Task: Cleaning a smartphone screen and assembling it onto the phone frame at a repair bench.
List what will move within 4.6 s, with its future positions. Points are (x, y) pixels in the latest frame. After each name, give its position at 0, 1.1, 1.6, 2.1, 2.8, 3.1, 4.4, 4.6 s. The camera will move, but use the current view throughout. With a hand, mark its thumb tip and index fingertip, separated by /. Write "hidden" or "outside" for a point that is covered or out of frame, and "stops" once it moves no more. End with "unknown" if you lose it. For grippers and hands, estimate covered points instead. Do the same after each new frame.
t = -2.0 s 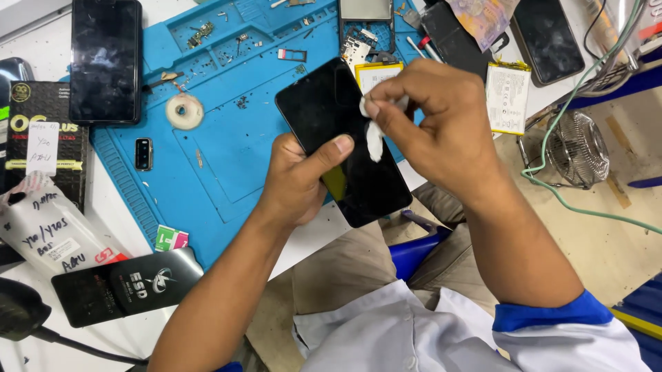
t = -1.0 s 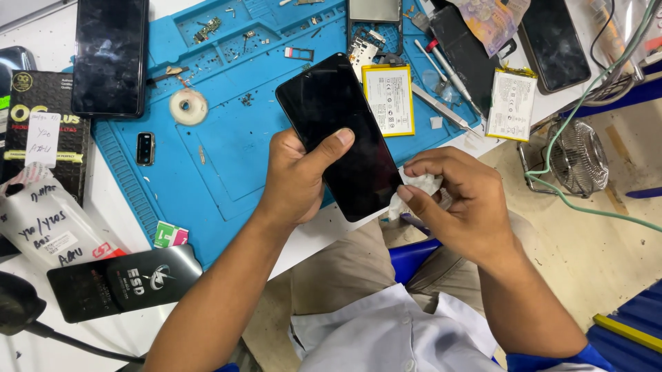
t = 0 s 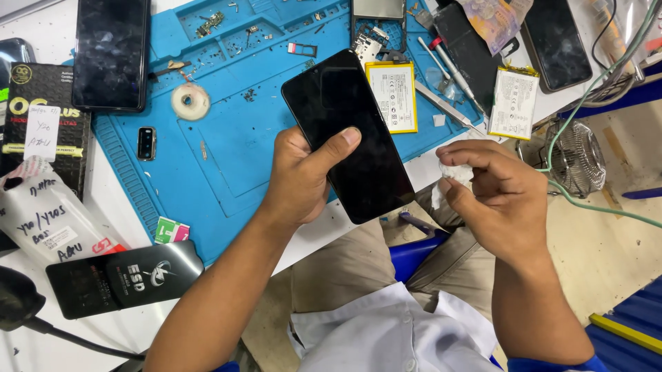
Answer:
black smartphone: (348, 136) (387, 200) (377, 98) (309, 130) (345, 164) (363, 169) (381, 160) (370, 167)
crumpled white tissue: (453, 180) hidden (474, 114) (379, 196) (487, 186) (443, 171) (358, 168) (377, 151)
left hand: (356, 134)/(359, 121) (396, 200)/(380, 203) (247, 107)/(341, 93) (293, 96)/(288, 91) (347, 166)/(350, 169) (373, 182)/(365, 188) (377, 173)/(372, 189) (385, 170)/(374, 185)
right hand: (441, 177)/(446, 163) (391, 155)/(400, 150) (439, 88)/(446, 97) (350, 169)/(354, 175) (488, 185)/(531, 170) (456, 169)/(469, 167) (378, 180)/(366, 171) (395, 155)/(384, 151)

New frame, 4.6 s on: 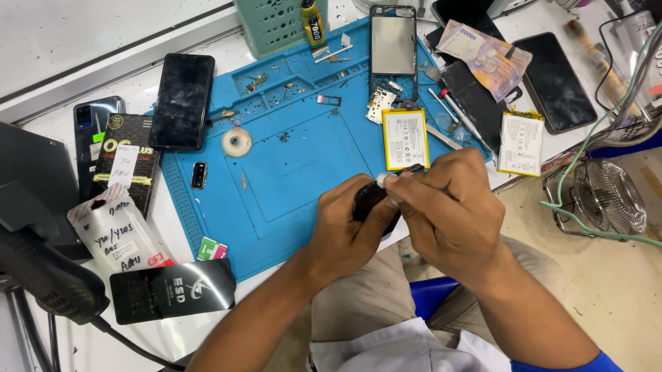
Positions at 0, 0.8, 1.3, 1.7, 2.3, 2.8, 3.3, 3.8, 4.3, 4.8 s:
black smartphone: (381, 196) (383, 208) (383, 219) (381, 221) (374, 212) (385, 221) (359, 198) (378, 213) (355, 193) (352, 190)
crumpled white tissue: (384, 182) (393, 192) (439, 176) (413, 175) (406, 216) (406, 186) (395, 225) (402, 200) (400, 240) (439, 258)
left hand: (392, 198)/(384, 211) (397, 205)/(390, 214) (388, 193)/(392, 193) (382, 182)/(390, 183) (363, 172)/(375, 181) (382, 184)/(392, 186) (347, 161)/(353, 166) (381, 172)/(382, 189) (345, 153)/(354, 160) (343, 154)/(343, 164)
right hand: (399, 185)/(389, 182) (407, 191)/(399, 184) (445, 168)/(448, 159) (414, 164)/(418, 160) (409, 202)/(410, 206) (413, 165)/(419, 176) (398, 209)/(409, 225) (407, 174)/(410, 182) (400, 213)/(404, 224) (431, 232)/(424, 234)

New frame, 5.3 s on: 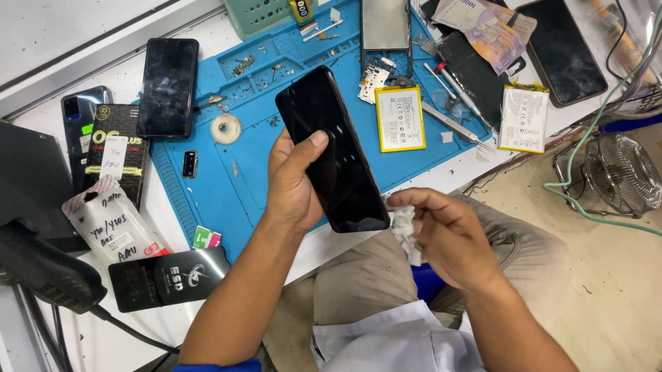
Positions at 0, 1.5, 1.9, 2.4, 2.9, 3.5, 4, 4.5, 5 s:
black smartphone: (333, 150) (345, 148) (357, 158) (362, 165) (359, 161) (350, 155) (371, 168) (357, 160) (336, 142)
crumpled white tissue: (405, 229) (436, 171) (397, 121) (393, 146) (395, 186) (387, 188) (405, 170) (391, 166) (380, 222)
left hand: (327, 135)/(317, 127) (376, 178)/(375, 140) (381, 187)/(379, 160) (385, 195)/(379, 164) (384, 192)/(381, 164) (375, 182)/(373, 148) (389, 202)/(383, 175) (376, 189)/(372, 162) (364, 172)/(361, 153)
right hand: (408, 225)/(397, 201) (441, 171)/(447, 147) (404, 114)/(410, 98) (395, 115)/(396, 119) (397, 150)/(398, 154) (384, 156)/(388, 158) (408, 140)/(415, 144) (387, 138)/(396, 141) (372, 202)/(381, 203)

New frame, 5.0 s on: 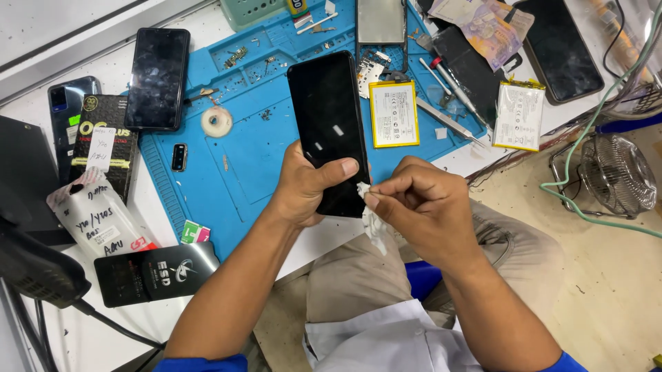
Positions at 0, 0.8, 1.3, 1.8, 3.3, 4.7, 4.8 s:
black smartphone: (330, 134) (350, 154) (308, 122) (325, 135) (311, 123) (336, 150) (338, 151)
crumpled white tissue: (373, 217) (389, 129) (365, 203) (370, 199) (371, 219) (384, 198) (387, 179)
left hand: (358, 165)/(355, 146) (375, 185)/(360, 165) (347, 148)/(336, 129) (363, 165)/(345, 143) (338, 147)/(341, 138) (355, 186)/(362, 151) (355, 187)/(361, 146)
right hand: (365, 196)/(374, 198) (390, 91)/(401, 94) (361, 179)/(367, 173) (368, 173)/(375, 169) (364, 201)/(367, 202) (397, 187)/(400, 173) (397, 173)/(409, 155)

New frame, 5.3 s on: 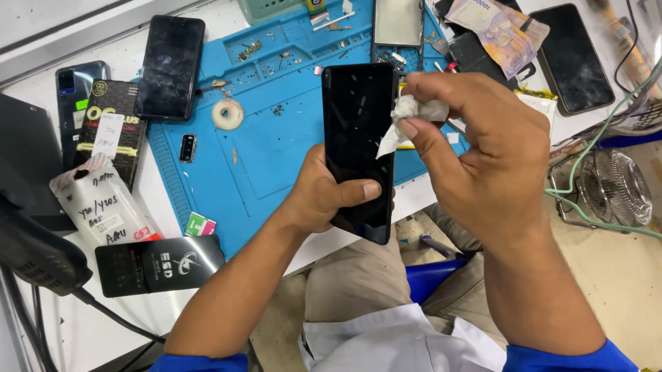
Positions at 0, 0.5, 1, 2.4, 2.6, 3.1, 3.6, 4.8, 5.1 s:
black smartphone: (359, 152) (351, 141) (329, 119) (323, 130) (322, 128) (316, 128) (314, 125) (331, 117) (402, 174)
crumpled white tissue: (405, 118) (383, 144) (407, 175) (386, 189) (371, 192) (342, 213) (377, 218) (407, 194) (463, 163)
left hand: (379, 187)/(379, 163) (375, 172)/(375, 141) (356, 135)/(346, 122) (353, 122)/(338, 126) (349, 123)/(337, 128) (340, 121)/(326, 127) (327, 125)/(322, 124) (345, 155)/(351, 142) (382, 195)/(369, 196)
right hand: (406, 116)/(416, 89) (389, 132)/(391, 121) (398, 180)/(401, 169) (398, 175)/(394, 167) (384, 176)/(381, 169) (349, 199)/(345, 196) (374, 202)/(370, 199) (421, 179)/(410, 170) (465, 143)/(450, 135)

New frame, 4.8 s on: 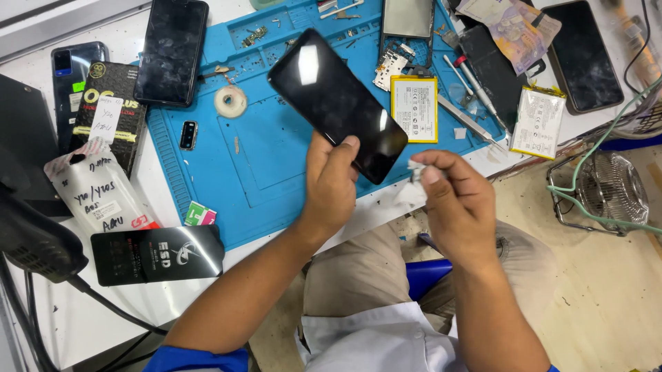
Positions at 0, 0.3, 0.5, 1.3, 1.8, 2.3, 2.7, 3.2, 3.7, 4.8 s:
black smartphone: (338, 105) (410, 165) (405, 180) (361, 125) (352, 149) (368, 167) (381, 181) (375, 177) (372, 179) (312, 128)
crumpled white tissue: (414, 186) (473, 155) (462, 162) (393, 195) (421, 205) (395, 179) (409, 145) (403, 191) (402, 174) (376, 105)
left hand: (351, 145)/(357, 133) (389, 186)/(375, 187) (384, 165)/(410, 181) (327, 101)/(336, 90) (355, 119)/(360, 110) (380, 136)/(382, 124) (402, 153)/(393, 158) (402, 154)/(388, 167) (398, 143)/(383, 152) (294, 102)/(319, 82)
right hand: (429, 171)/(417, 162) (477, 134)/(461, 126) (463, 130)/(448, 131) (410, 183)/(404, 174) (443, 191)/(439, 181) (408, 161)/(411, 158) (414, 122)/(417, 121) (408, 167)/(413, 166) (402, 144)/(404, 137) (384, 104)/(377, 90)

